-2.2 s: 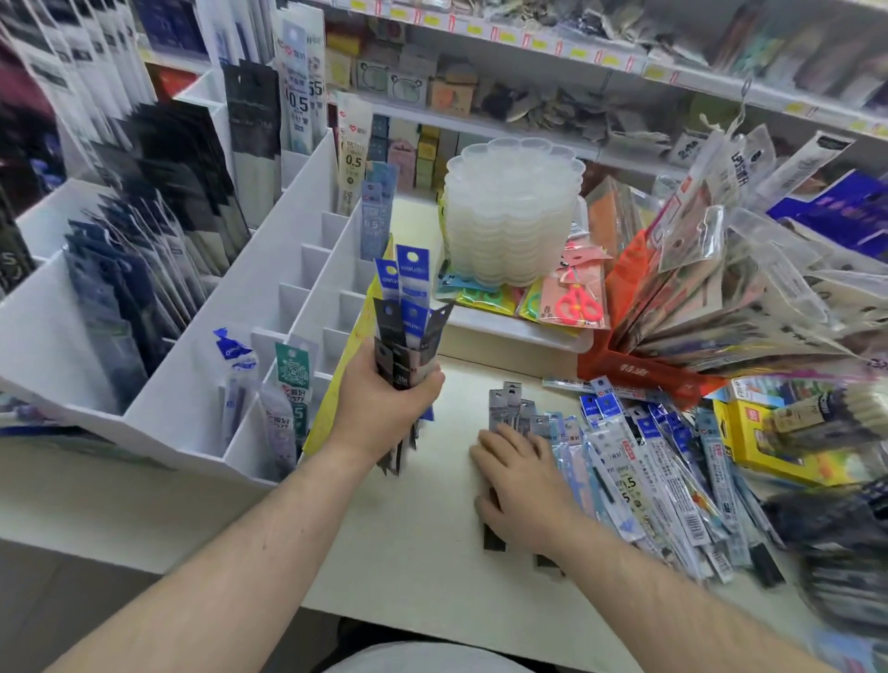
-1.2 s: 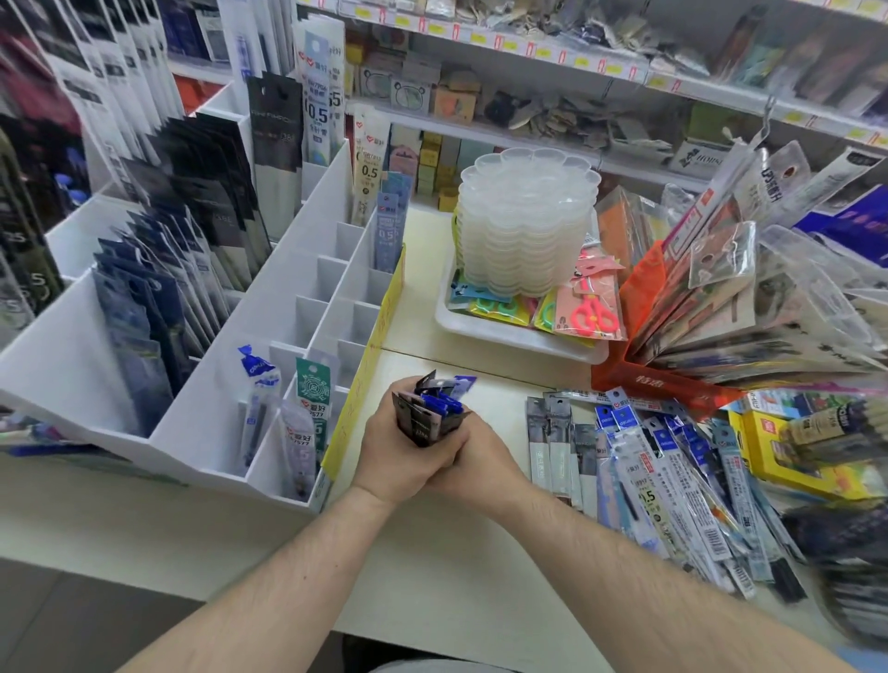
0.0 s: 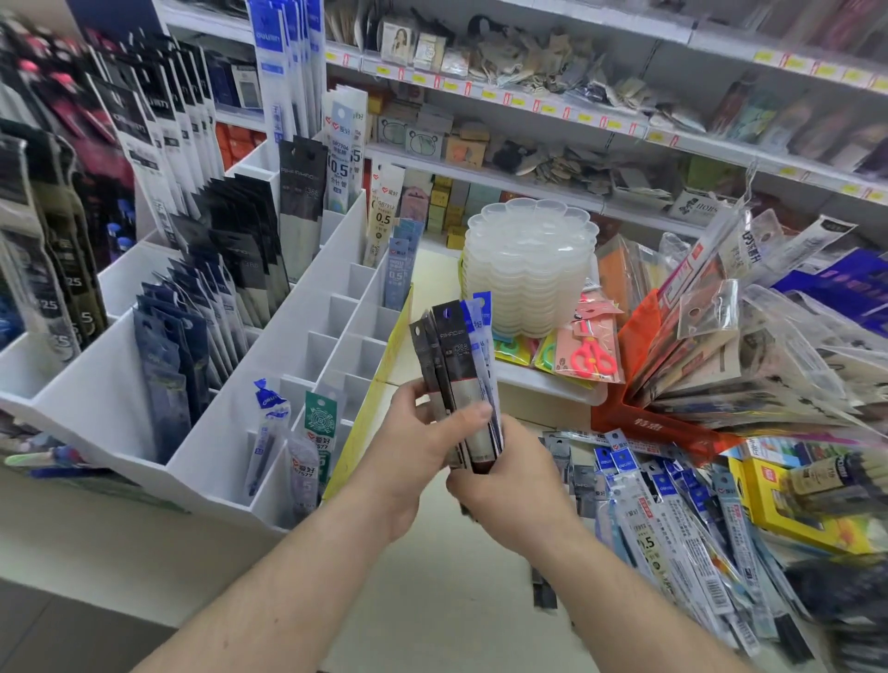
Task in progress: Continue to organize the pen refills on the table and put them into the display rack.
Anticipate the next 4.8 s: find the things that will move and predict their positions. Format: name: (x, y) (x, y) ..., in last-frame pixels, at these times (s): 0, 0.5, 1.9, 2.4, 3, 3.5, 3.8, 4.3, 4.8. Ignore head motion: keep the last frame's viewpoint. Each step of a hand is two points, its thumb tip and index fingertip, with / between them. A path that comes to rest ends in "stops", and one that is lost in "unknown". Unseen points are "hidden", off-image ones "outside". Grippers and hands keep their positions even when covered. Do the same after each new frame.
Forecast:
bundle of assorted pen refill packs: (462, 389) (436, 413) (435, 445) (445, 453) (437, 452) (424, 446) (432, 448) (405, 447) (412, 461)
bunch of blue-and-white refill packs: hidden (452, 403) (473, 419) (487, 427) (495, 431) (513, 419) (493, 414) (483, 421) (532, 416)
left hand: (491, 413)/(464, 382) (466, 426)/(481, 390) (485, 461)/(500, 412) (515, 463)/(500, 411) (487, 462)/(497, 416) (479, 433)/(466, 432) (494, 466)/(500, 427) (460, 458)/(459, 406) (475, 469)/(459, 422)
right hand: (458, 478)/(457, 447) (484, 429)/(491, 409) (451, 407)/(454, 398) (459, 420)/(465, 408) (484, 414)/(475, 401) (495, 403)/(493, 392) (471, 398)/(466, 388) (460, 398)/(457, 389) (511, 399)/(508, 386)

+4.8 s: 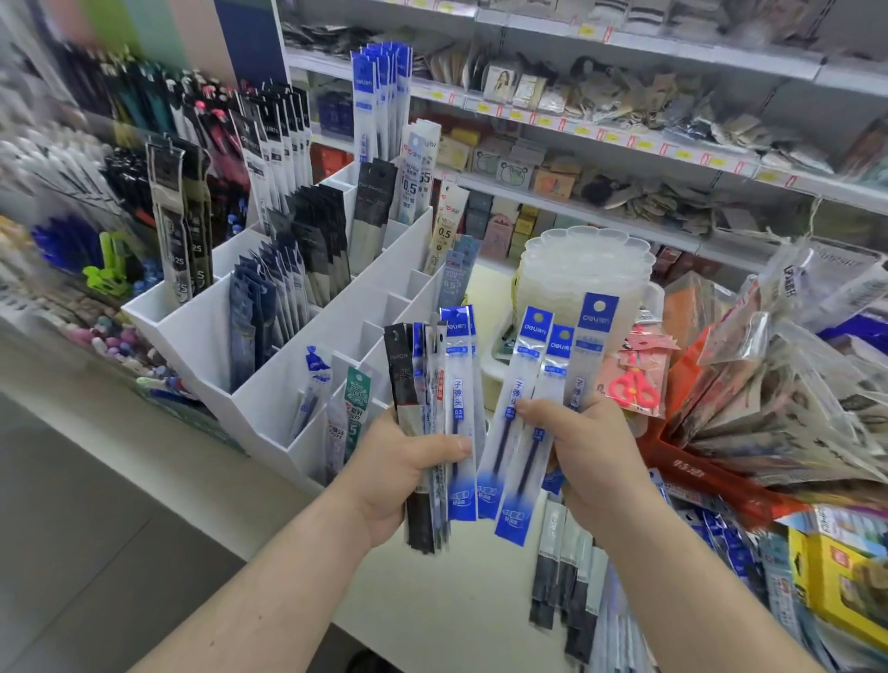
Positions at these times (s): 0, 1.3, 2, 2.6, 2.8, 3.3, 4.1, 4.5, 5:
bundle of assorted pen refill packs: (419, 436) (412, 393) (405, 384) (395, 380) (389, 379) (370, 357) (271, 236) (240, 234) (258, 239)
bunch of blue-and-white refill packs: (534, 416) (531, 382) (476, 364) (445, 359) (436, 356) (413, 342) (446, 122) (404, 98) (367, 109)
left hand: (470, 451)/(470, 413) (451, 406)/(438, 376) (444, 397)/(438, 368) (436, 378)/(445, 348) (432, 379)/(443, 345) (413, 361)/(410, 330) (328, 240)/(311, 221) (296, 223)/(275, 211) (315, 225)/(290, 207)
right hand: (517, 398)/(516, 384) (527, 337)/(510, 343) (518, 335)/(504, 347) (454, 338)/(460, 347) (441, 333)/(434, 318) (412, 318)/(392, 312) (439, 129)/(442, 135) (396, 106)/(398, 101) (345, 156)/(369, 151)

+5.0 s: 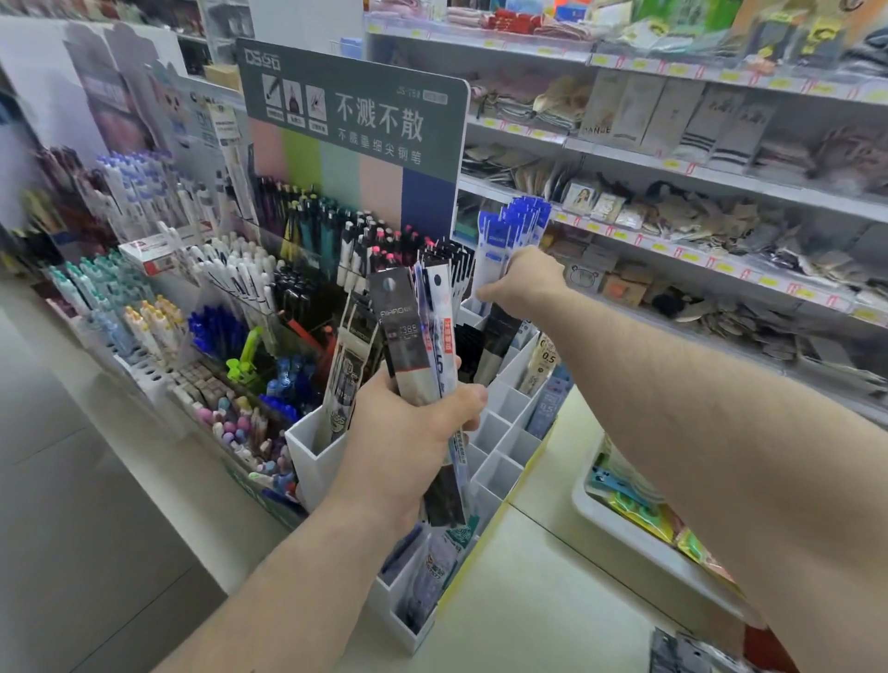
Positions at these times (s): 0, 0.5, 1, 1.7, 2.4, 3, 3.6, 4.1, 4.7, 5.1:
bundle of assorted pen refill packs: (425, 389) (454, 385) (527, 463) (567, 548) (554, 543) (548, 539) (538, 516) (520, 498) (482, 497) (433, 446)
black-and-white refill pack: hidden hidden hidden hidden hidden (581, 553) (644, 507) (622, 497) (592, 492) (623, 344)
small bunch of pale 0.5 refill packs: hidden hidden hidden hidden hidden hidden (563, 509) (556, 483) (520, 475) (472, 417)
light blue 0.5 refill pack: hidden hidden hidden hidden hidden hidden (527, 502) (511, 485) (473, 473) (419, 418)
left hand: (481, 384)/(457, 361) (522, 384)/(489, 363) (596, 486)/(571, 455) (580, 589)/(624, 532) (568, 527)/(606, 508) (579, 547)/(594, 528) (575, 520)/(578, 499) (557, 503)/(553, 473) (517, 512)/(507, 474) (473, 451)/(460, 413)
right hand: (478, 290)/(504, 290) (493, 270)/(521, 283) (573, 359)/(581, 397) (572, 514)/(591, 506) (564, 518)/(544, 503) (555, 548)/(563, 507) (618, 515)/(610, 523) (589, 501)/(586, 505) (574, 488)/(590, 515) (598, 352)/(594, 365)

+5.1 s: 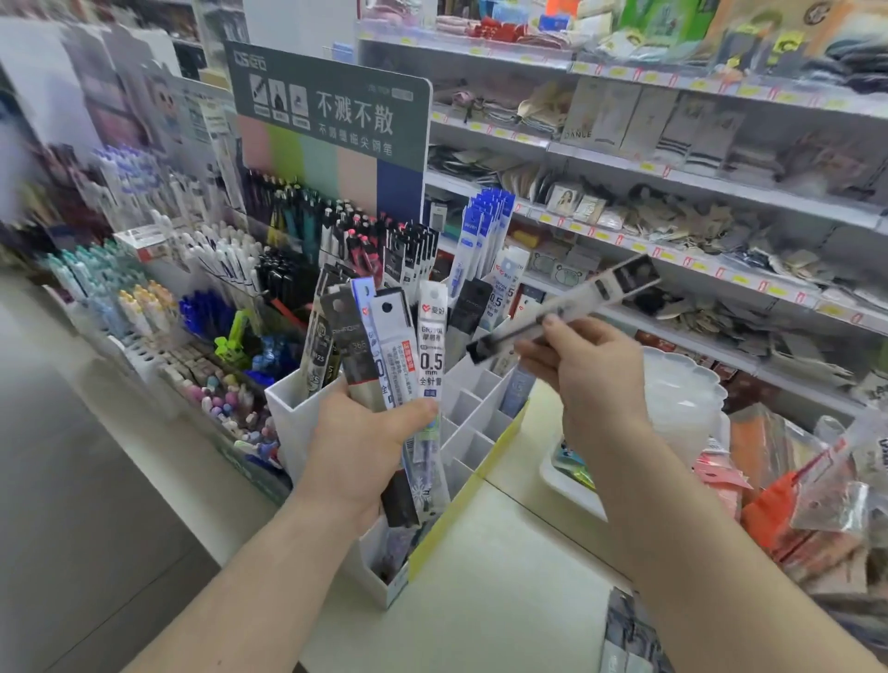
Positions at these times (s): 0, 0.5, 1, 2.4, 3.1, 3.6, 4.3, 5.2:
bundle of assorted pen refill packs: (395, 400) (309, 391) (316, 384) (483, 463) (483, 470) (479, 467) (460, 459) (428, 419)
black-and-white refill pack: (562, 309) (433, 237) (402, 275) (394, 280) stops
small bunch of pale 0.5 refill packs: (430, 375) (316, 361) (318, 353) (543, 430) (560, 445) (567, 447) (518, 456) (484, 393)
black-and-white refill pack: hidden hidden hidden hidden (511, 478) (506, 471) (489, 457) (453, 420)
light blue 0.5 refill pack: (383, 375) (281, 360) (291, 355) (487, 450) (489, 456) (487, 454) (467, 443) (440, 403)
left hand: (431, 404)/(420, 371) (349, 386)/(329, 371) (354, 382)/(342, 347) (535, 486)/(516, 435) (526, 480)/(517, 441) (522, 477)/(511, 435) (510, 470)/(497, 428) (476, 430)/(457, 399)
right hand: (544, 320)/(539, 330) (426, 252)/(420, 279) (395, 312)/(400, 331) (504, 440)/(507, 446) (523, 446)/(525, 446) (526, 439)/(528, 450) (512, 452)/(516, 455) (488, 416)/(494, 414)

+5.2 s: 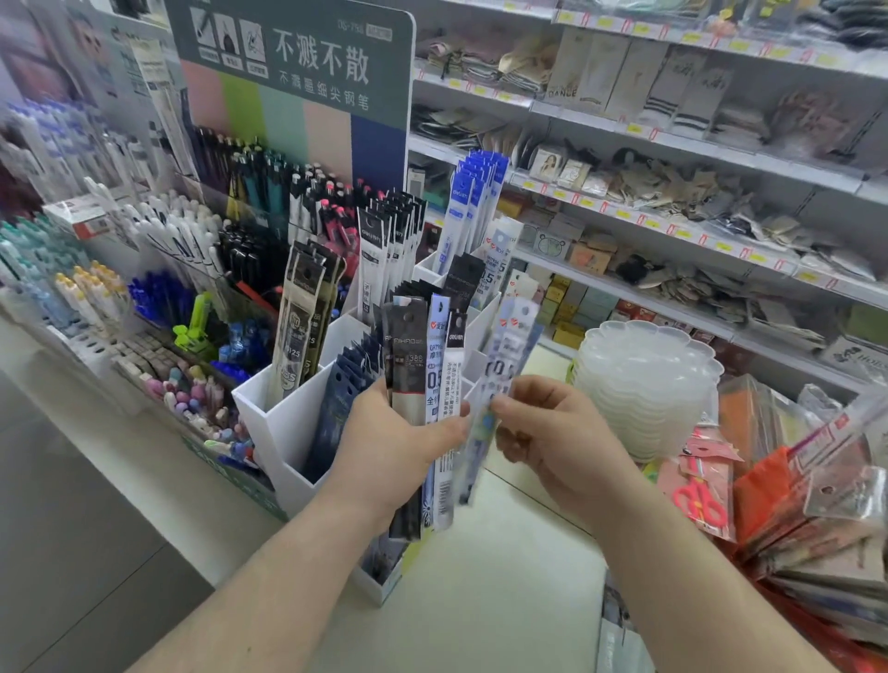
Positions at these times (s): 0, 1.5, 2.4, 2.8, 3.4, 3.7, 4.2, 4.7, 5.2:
bundle of assorted pen refill packs: (422, 413) (445, 424) (458, 452) (463, 457) (432, 434) (350, 410) (297, 406) (334, 412) (384, 429)
small bunch of pale 0.5 refill packs: (494, 395) (497, 256) stops
black-and-white refill pack: (450, 413) (472, 427) (564, 450) (528, 440) (558, 383) (512, 270) (389, 222) (379, 260) (364, 257)
light blue 0.5 refill pack: (434, 395) (459, 393) (513, 447) (522, 457) (485, 433) (386, 406) (283, 396) (320, 404) (382, 433)
left hand: (476, 425)/(453, 390) (481, 430)/(475, 407) (500, 462)/(491, 427) (508, 466)/(492, 428) (473, 439)/(454, 406) (399, 403)/(375, 376) (342, 397)/(318, 377) (381, 404)/(355, 382) (432, 428)/(414, 386)
right hand: (488, 407)/(495, 406) (483, 322)/(482, 331) (563, 383)/(519, 395) (524, 445)/(509, 412) (550, 395)/(548, 400) (496, 287)/(497, 319) (393, 240)/(394, 264) (378, 296)/(381, 301) (389, 358)/(400, 370)

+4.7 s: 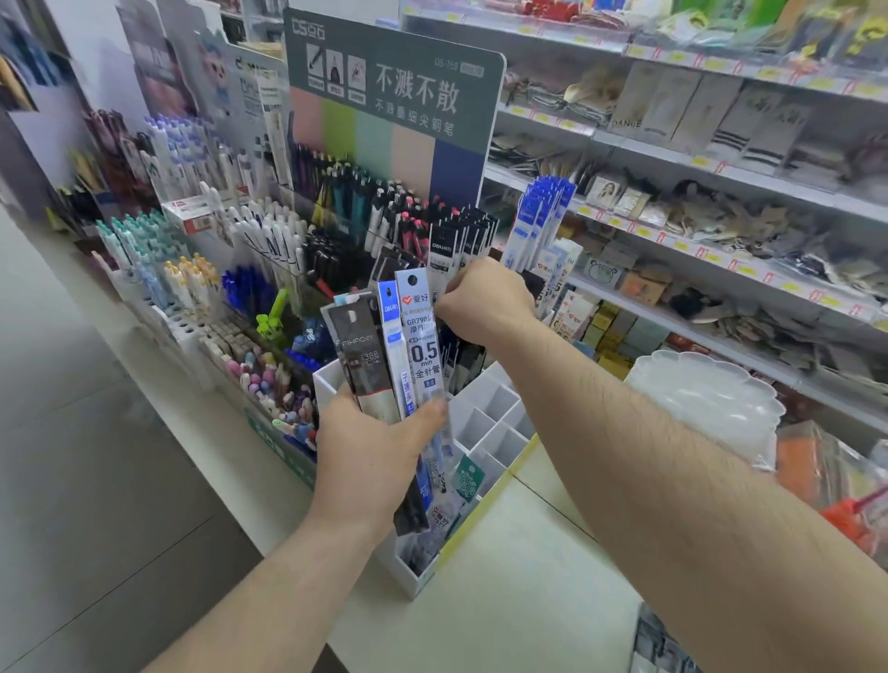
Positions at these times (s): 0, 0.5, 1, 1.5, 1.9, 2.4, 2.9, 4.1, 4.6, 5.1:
bundle of assorted pen refill packs: (400, 402) (443, 423) (458, 415) (463, 395) (463, 404) (484, 437) (482, 462) (394, 403) (383, 403) (394, 406)
light blue 0.5 refill pack: (426, 377) (477, 404) (617, 327) (564, 288) (548, 290) (563, 274) stops
black-and-white refill pack: hidden hidden (485, 407) (487, 389) (490, 399) (513, 434) (591, 436) (557, 286) (462, 248) (446, 269)
left hand: (442, 400)/(420, 377) (488, 427)/(473, 387) (482, 419)/(489, 383) (490, 395)/(492, 356) (490, 407)/(490, 366) (515, 442)/(510, 410) (526, 458)/(525, 445) (443, 389)/(417, 373) (425, 388)/(410, 379) (441, 391)/(420, 377)
right hand: (443, 303)/(444, 308) (458, 357)/(464, 370) (606, 327)/(598, 346) (556, 285)/(557, 307) (532, 307)/(534, 318) (545, 345)/(538, 350) (585, 402)/(569, 406) (539, 291)/(540, 294) (455, 246)/(474, 271) (433, 289)/(451, 310)

